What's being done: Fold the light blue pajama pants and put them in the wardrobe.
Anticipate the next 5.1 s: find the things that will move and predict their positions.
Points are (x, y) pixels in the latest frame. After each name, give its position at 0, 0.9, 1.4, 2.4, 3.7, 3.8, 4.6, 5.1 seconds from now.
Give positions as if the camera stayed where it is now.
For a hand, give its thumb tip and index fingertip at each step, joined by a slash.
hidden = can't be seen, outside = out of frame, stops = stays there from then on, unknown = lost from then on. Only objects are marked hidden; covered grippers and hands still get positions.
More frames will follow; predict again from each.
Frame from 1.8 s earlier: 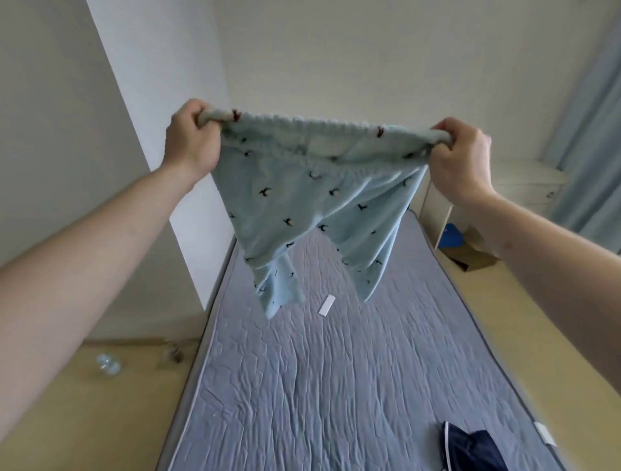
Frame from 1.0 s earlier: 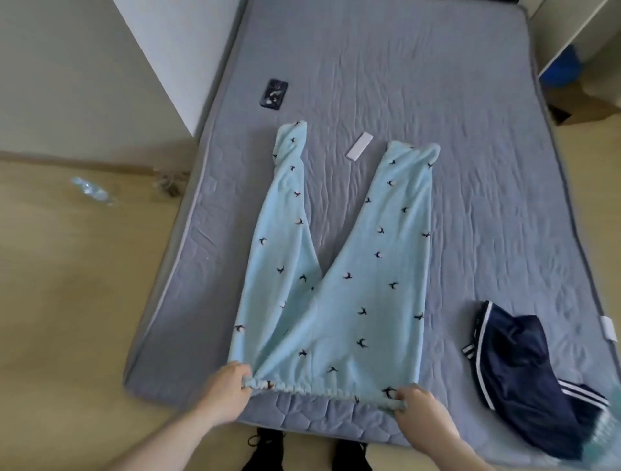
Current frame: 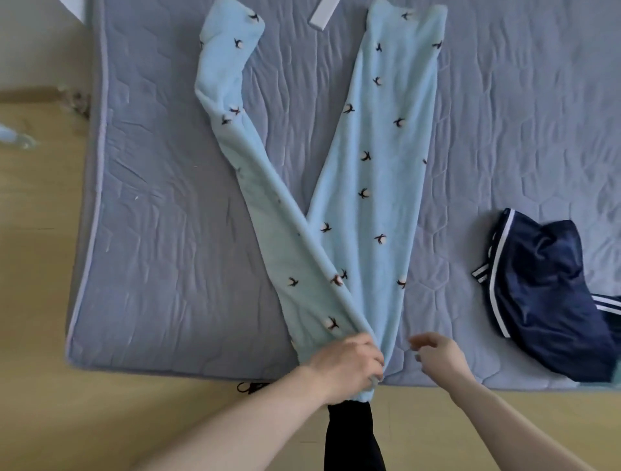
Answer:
light blue patterned pajama pants: (335, 238) (343, 218) (366, 225) (352, 201) (364, 194) (366, 198) (363, 219) (371, 216)
left hand: (367, 376)/(370, 378) (341, 193)/(309, 180) (398, 177)/(398, 149) (295, 170)/(269, 144) (335, 172)/(272, 141) (335, 173)/(272, 142) (341, 237)/(326, 223) (337, 267)/(311, 265)
right hand: (429, 356)/(409, 345) (332, 279)/(344, 285) (390, 285)/(389, 283) (353, 85)/(350, 86) (404, 118)/(406, 131) (429, 120)/(421, 122) (405, 202)/(406, 213) (395, 263)/(415, 259)

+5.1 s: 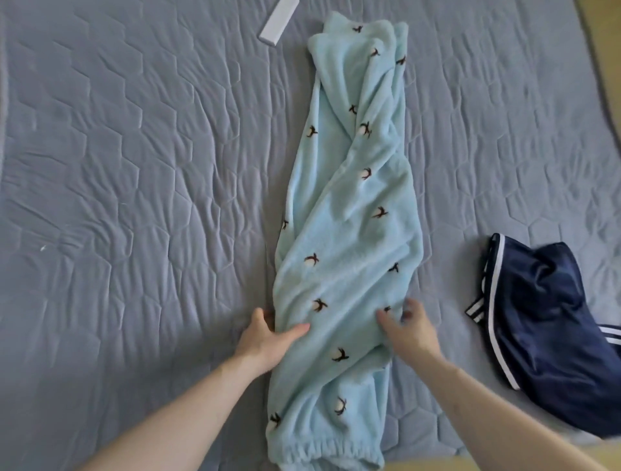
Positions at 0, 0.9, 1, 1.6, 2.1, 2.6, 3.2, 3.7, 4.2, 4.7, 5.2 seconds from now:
light blue patterned pajama pants: (344, 253) (344, 256) (343, 260) (343, 269) (346, 212) (342, 210) (336, 258) (326, 391) (323, 395) (347, 312) (347, 249)
left hand: (307, 322)/(275, 319) (291, 446)/(285, 457) (285, 461)/(277, 464) (269, 404)/(274, 389) (296, 211)/(278, 209) (297, 281)/(267, 282) (276, 344)/(272, 338) outside outside/(247, 441) (288, 322)/(274, 276) (298, 176)/(277, 168)
right hand: (377, 310)/(401, 301) (347, 467)/(349, 453) outside (389, 413)/(367, 395) (404, 240)/(400, 241) (362, 286)/(401, 285) (362, 346)/(372, 339) outside outside/(402, 426) (462, 321)/(429, 319) (403, 221)/(419, 215)

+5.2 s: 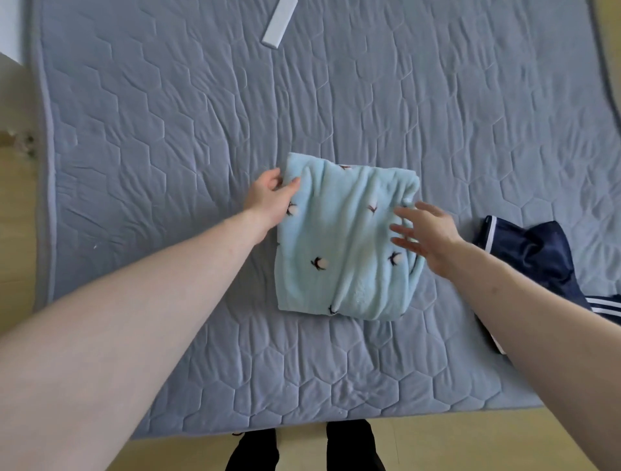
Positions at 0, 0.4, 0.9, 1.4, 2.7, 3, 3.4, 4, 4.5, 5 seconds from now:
light blue patterned pajama pants: (346, 238) (348, 238) (368, 296) (370, 306) hidden hidden hidden hidden hidden hidden
left hand: (300, 178)/(283, 170) (324, 264)/(314, 261) (384, 341)/(367, 363) (337, 288)/(318, 262) unknown
right hand: (393, 212)/(410, 205) (362, 296)/(380, 309) (410, 297)/(422, 289) (406, 312)/(416, 304) unknown

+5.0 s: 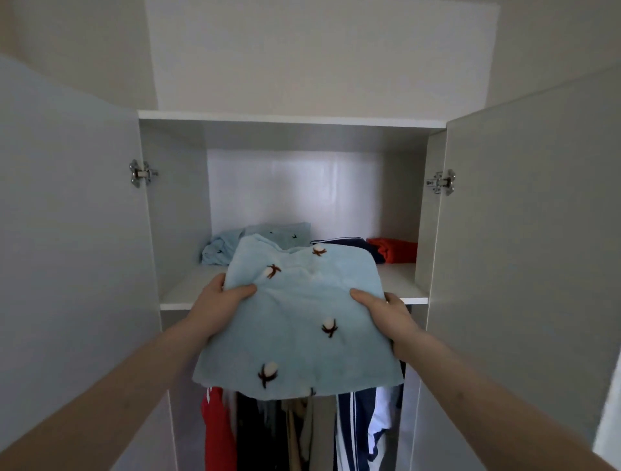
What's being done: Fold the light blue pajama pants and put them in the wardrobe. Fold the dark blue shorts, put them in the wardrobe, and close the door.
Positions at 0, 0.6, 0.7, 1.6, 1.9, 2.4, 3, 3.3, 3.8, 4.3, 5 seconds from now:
light blue patterned pajama pants: (301, 316) (257, 250) (251, 259) (244, 260) (244, 260) hidden hidden hidden hidden hidden hidden
left hand: (255, 285)/(244, 277) (238, 226)/(226, 230) (240, 245)/(224, 237) (278, 291)/(285, 285) (375, 418)/(387, 402) unknown
right hand: (350, 292)/(362, 296) (287, 245)/(305, 235) (277, 265)/(294, 252) (307, 311)/(318, 290) (429, 464)/(449, 422) unknown

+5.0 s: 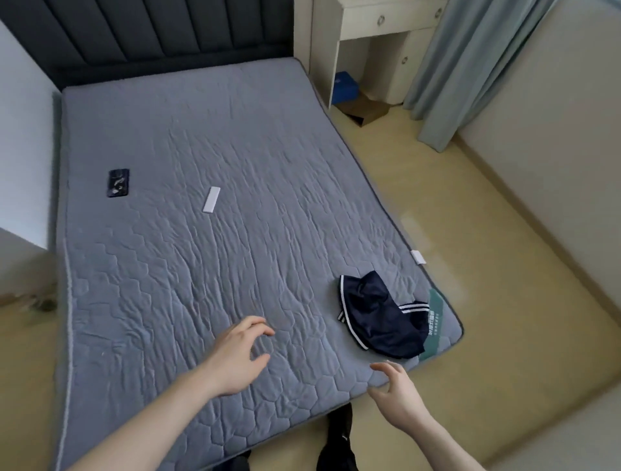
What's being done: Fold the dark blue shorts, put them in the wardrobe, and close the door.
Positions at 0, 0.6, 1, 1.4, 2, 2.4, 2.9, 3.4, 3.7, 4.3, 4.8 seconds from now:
navy pants with white stripes: (380, 319) (380, 319) (377, 311) (346, 365) (287, 368) (233, 390) (221, 377) (219, 412) (238, 438) (254, 416) (238, 255)
left hand: (270, 351)/(273, 333) (318, 344)/(319, 336) (314, 362)/(315, 352) (319, 379)/(319, 347) outside/(292, 450) (199, 356)/(214, 359) (193, 362)/(165, 359) (138, 408)/(115, 365) (197, 454)/(189, 413) (196, 401)/(176, 428) (146, 175)/(136, 204)
right hand: (370, 388)/(370, 367) (372, 356)/(364, 348) (365, 334)/(362, 331) (372, 313)/(374, 314) (302, 288)/(294, 285) (249, 469)/(254, 383) (197, 401)/(207, 386) (232, 388)/(237, 407) (219, 424)/(239, 404) (314, 388)/(298, 372) (304, 175)/(292, 180)

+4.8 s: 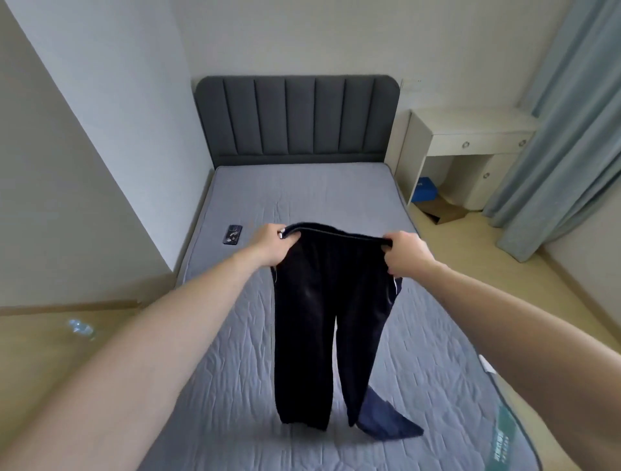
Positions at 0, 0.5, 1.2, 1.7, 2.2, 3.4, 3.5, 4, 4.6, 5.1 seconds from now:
navy pants with white stripes: (330, 301) (345, 115) (314, 328) (315, 386) (317, 378) (337, 366) (340, 362) (341, 364) (354, 364) (347, 363)
left hand: (298, 234)/(286, 249) (300, 32)/(279, 53) (297, 377)/(294, 376) outside (328, 448)/(336, 444) (333, 371)/(325, 366) (341, 366)/(335, 358) (336, 371)/(332, 369) (348, 354)/(345, 354) (321, 323)/(309, 330)
right hand: (394, 253)/(384, 255) (438, 54)/(417, 45) (361, 368)/(352, 364) outside outside/(366, 467) (352, 427)/(359, 426) (358, 426)/(364, 428) (368, 435)/(368, 431) (365, 409)/(374, 400) (357, 363)/(362, 366)

